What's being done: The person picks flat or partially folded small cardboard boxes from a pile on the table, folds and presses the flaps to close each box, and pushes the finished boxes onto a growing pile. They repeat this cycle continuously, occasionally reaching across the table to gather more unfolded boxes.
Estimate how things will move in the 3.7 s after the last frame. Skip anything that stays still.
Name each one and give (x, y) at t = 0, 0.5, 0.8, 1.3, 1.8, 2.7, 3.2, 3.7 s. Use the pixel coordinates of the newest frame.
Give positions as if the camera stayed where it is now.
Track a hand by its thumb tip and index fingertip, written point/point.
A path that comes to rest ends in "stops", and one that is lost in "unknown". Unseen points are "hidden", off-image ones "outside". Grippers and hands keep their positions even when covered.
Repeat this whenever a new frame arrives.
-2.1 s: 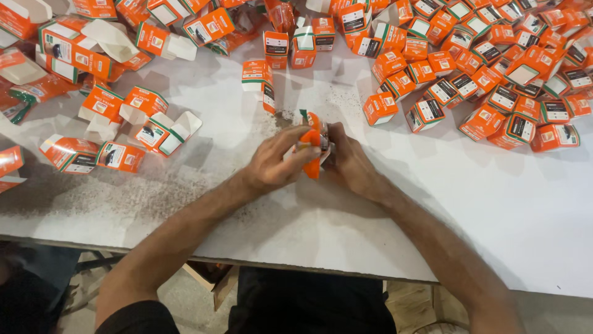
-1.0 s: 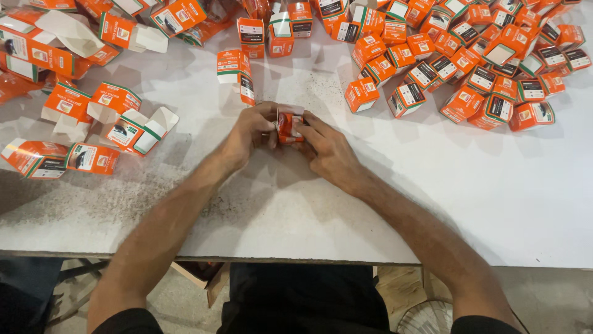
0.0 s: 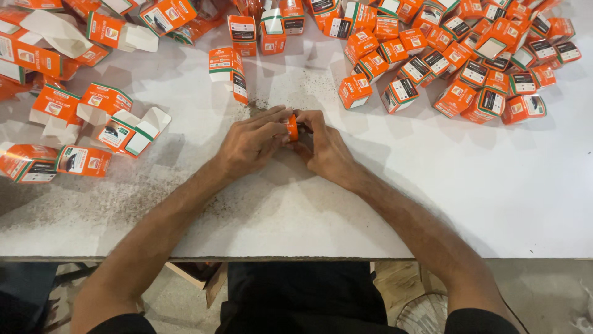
small orange cardboard box: (291, 128) (314, 80) (321, 98) stops
small orange cardboard box: (227, 71) (227, 71) (262, 123) (261, 129) (270, 145) (255, 136) (259, 137) (260, 139)
orange and green plastic packet: hidden hidden hidden (173, 47) (251, 151) (255, 138) hidden hidden
left hand: (284, 140)/(282, 130) (206, 108)/(223, 81) (245, 120)/(246, 109) (187, 73)/(181, 56) (252, 147)/(243, 149) (250, 128)/(254, 122) (250, 129)/(249, 130) (254, 153)/(260, 136)
right hand: (290, 146)/(298, 119) (308, 95)/(316, 63) (259, 145)/(271, 99) (255, 149)/(263, 114) (258, 156)/(261, 126) (262, 155)/(264, 125) (265, 155)/(260, 137) (267, 154)/(276, 130)

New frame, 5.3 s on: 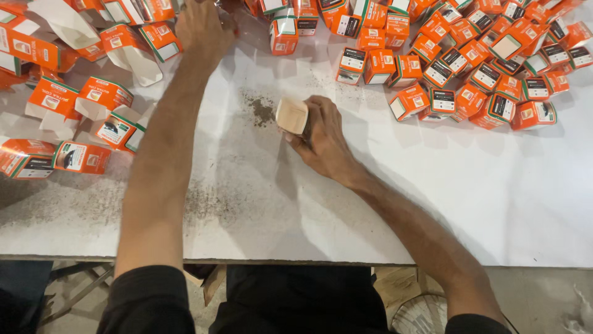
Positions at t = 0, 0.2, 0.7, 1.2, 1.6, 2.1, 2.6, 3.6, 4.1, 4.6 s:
small orange cardboard box: (293, 118) (297, 118) (307, 134) (300, 132) (293, 125) (291, 129) (295, 131) (402, 60) (411, 62) (411, 62)
small orange cardboard box: (284, 35) (284, 35) (284, 35) (284, 35) (284, 35) (284, 35) (284, 35) (284, 35) (348, 87) (327, 107)
orange and green plastic packet: (221, 19) (236, 33) (300, 134) (298, 124) (297, 125) hidden hidden hidden hidden hidden
left hand: (237, 9)/outside (246, 30)/(228, 10) (283, 132)/(287, 126) (292, 120)/(289, 108) (292, 121)/(297, 111) (286, 117)/(288, 118) (291, 142)/(295, 126) (297, 87)/(284, 57) (310, 101)/(322, 63) (264, 28)/(260, 16)
right hand: (290, 135)/(302, 101) (292, 140)/(303, 102) (295, 144)/(296, 117) (295, 145)/(296, 120) (299, 150)/(308, 110) (303, 149)/(298, 117) (302, 150)/(311, 126) (390, 67)/(416, 38) (336, 88)/(333, 83) (311, 133)/(322, 98)

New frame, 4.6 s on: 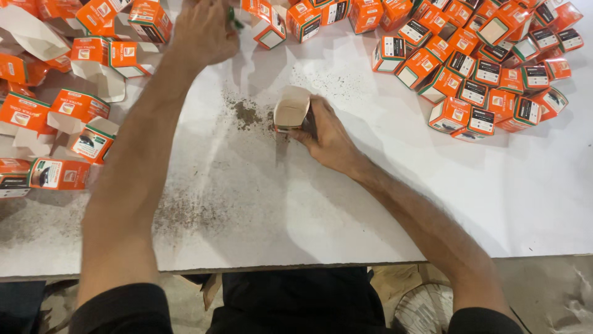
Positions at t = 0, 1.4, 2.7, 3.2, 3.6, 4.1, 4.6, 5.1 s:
small orange cardboard box: (291, 112) (272, 121) (283, 112) hidden hidden hidden hidden hidden
small orange cardboard box: (270, 28) (270, 28) (270, 28) (312, 78) (302, 79) (291, 94) (287, 104) (285, 115)
small orange cardboard box: hidden hidden hidden hidden hidden hidden (177, 29) (231, 42)
orange and green plastic packet: (232, 20) (266, 116) hidden hidden hidden hidden hidden hidden
orange and green plastic packet: hidden hidden hidden hidden hidden (202, 21) (234, 43) (286, 107)
left hand: (236, 23)/(231, 10) (269, 112)/(259, 111) (267, 132)/(274, 113) (306, 67)/(301, 50) unknown
right hand: (292, 131)/(301, 95) (283, 149)/(280, 105) (297, 125)/(294, 110) (306, 106)/(325, 65) (306, 106)/(329, 59) (301, 115)/(311, 67) (296, 124)/(301, 78) (301, 133)/(289, 99)

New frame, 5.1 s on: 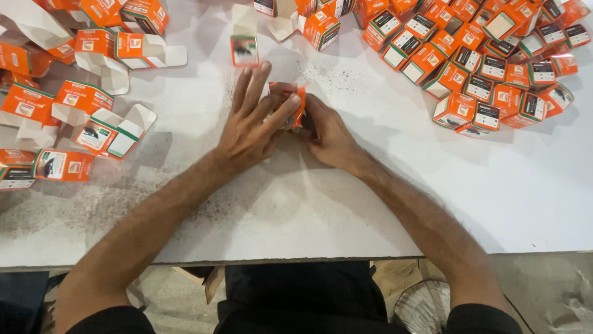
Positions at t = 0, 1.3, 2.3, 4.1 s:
orange and green plastic packet: (290, 104) (280, 111) hidden hidden
left hand: (280, 118)/(287, 97) (270, 100)/(275, 100) (278, 132)/(285, 118) outside
right hand: (304, 131)/(293, 97) (297, 130)/(285, 100) (292, 131)/(292, 111) (302, 133)/(318, 95)

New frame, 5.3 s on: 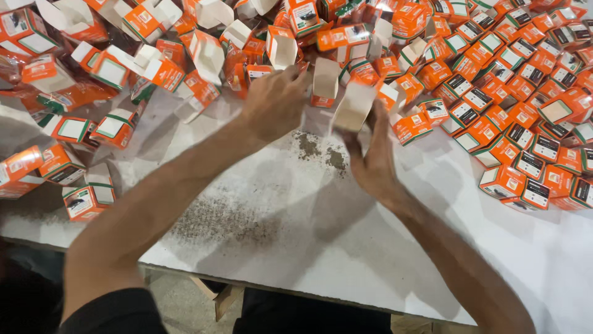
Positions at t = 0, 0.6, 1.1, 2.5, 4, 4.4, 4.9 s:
small orange cardboard box: (352, 109) (347, 172) (343, 175) (347, 175) (468, 165) stops
small orange cardboard box: hidden hidden hidden (409, 100) (378, 152) (348, 166) (349, 171)
orange and green plastic packet: hidden (298, 59) (348, 180) hidden hidden hidden hidden
orange and green plastic packet: hidden hidden hidden hidden hidden (212, 59) (352, 171)
left hand: (295, 92)/(295, 75) (308, 72)/(295, 64) (340, 193)/(348, 179) (344, 177)/(351, 161) (237, 84)/(236, 61) (222, 59)/(209, 44) (343, 179)/(354, 165)
right hand: (346, 135)/(375, 99) (346, 190)/(357, 163) (352, 198)/(356, 165) (346, 193)/(358, 171) (379, 163)/(383, 140) (348, 185)/(356, 157) (350, 196)/(352, 160)

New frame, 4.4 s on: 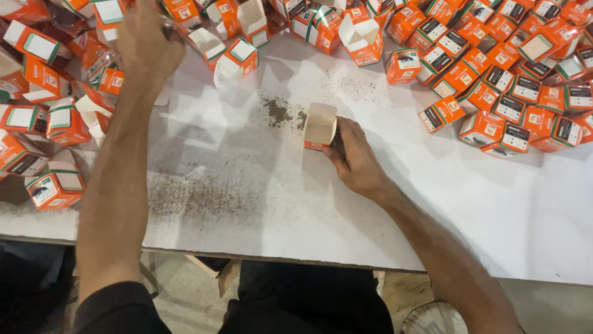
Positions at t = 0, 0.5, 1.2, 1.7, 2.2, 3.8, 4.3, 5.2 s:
small orange cardboard box: (320, 128) (322, 134) (318, 133) (312, 133) (315, 138) (431, 92) stops
small orange cardboard box: (361, 39) (361, 39) (361, 39) (361, 39) (361, 39) (330, 130) (323, 135) (312, 132)
orange and green plastic packet: (167, 28) (324, 133) (316, 131) (310, 132) hidden hidden hidden hidden
orange and green plastic packet: hidden hidden hidden hidden hidden (293, 26) (307, 142) (313, 134)
left hand: (178, 27)/(161, 10) (317, 142)/(325, 126) (315, 125)/(307, 104) (304, 126)/(312, 127) (312, 150)/(318, 133) (296, 29)/(304, 12) (301, 156)/(305, 157) (311, 123)/(313, 119)
right hand: (325, 149)/(330, 119) (329, 161)/(326, 122) (331, 155)/(329, 117) (324, 154)/(320, 124) (326, 156)/(334, 127) (330, 147)/(339, 115) (320, 152)/(327, 123) (321, 153)/(332, 121)

